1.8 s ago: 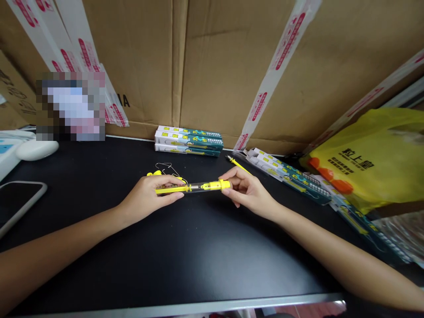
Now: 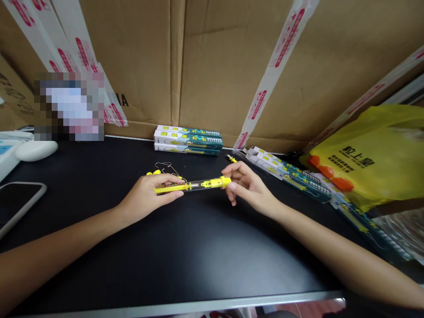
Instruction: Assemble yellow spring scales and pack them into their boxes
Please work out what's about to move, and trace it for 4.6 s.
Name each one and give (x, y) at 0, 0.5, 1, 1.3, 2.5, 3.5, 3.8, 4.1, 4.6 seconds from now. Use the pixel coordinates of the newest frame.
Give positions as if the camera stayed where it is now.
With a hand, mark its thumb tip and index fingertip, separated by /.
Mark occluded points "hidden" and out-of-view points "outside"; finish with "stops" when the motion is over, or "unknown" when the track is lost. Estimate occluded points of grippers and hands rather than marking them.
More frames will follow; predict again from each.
yellow and clear spring scale: (191, 186) (197, 180) (199, 175) (197, 176) stops
left hand: (184, 194)/(184, 184) (171, 168)/(183, 170) (163, 160)/(181, 167) (158, 157)/(179, 168) (160, 157)/(180, 167) (177, 176)/(179, 172) (176, 176)/(177, 172) (176, 176)/(175, 174) (177, 178)/(172, 174)

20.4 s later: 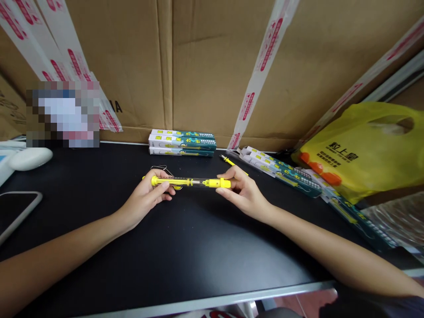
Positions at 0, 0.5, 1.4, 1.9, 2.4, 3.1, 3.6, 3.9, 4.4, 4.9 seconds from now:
left hand: (173, 182)/(168, 180) (173, 182)/(168, 179) (173, 181)/(168, 178) (170, 180)/(170, 171) (173, 182)/(172, 171) (175, 184)/(169, 180) (174, 182)/(169, 180) (171, 178)/(169, 176) (172, 180)/(166, 176) (169, 175)/(168, 171)

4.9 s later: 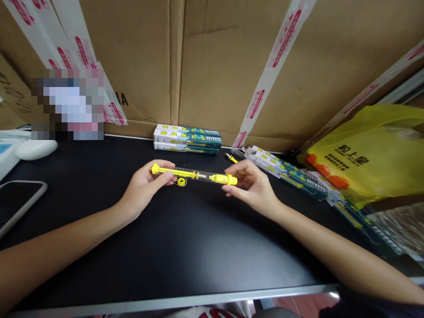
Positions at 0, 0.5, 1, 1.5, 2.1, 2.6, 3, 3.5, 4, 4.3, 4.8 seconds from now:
yellow and clear spring scale: (195, 175) (196, 176) (195, 175) (193, 177) (195, 177) (198, 176) (202, 180) (202, 185) stops
left hand: (175, 170)/(173, 166) (172, 175)/(171, 158) (173, 173)/(168, 169) (173, 174)/(168, 169) (173, 175)/(168, 170) (178, 181)/(177, 174) (183, 191)/(184, 182) (181, 190)/(185, 183) (180, 190)/(184, 184) (182, 192)/(182, 185) (184, 194)/(182, 188)
right hand: (222, 189)/(228, 175) (223, 189)/(228, 179) (224, 188)/(229, 177) (221, 191)/(227, 181) (222, 190)/(227, 180) (225, 185)/(230, 172) (228, 185)/(232, 170) (229, 195)/(232, 179) (236, 185)/(239, 171) (232, 186)/(236, 173) (242, 179)/(235, 177)

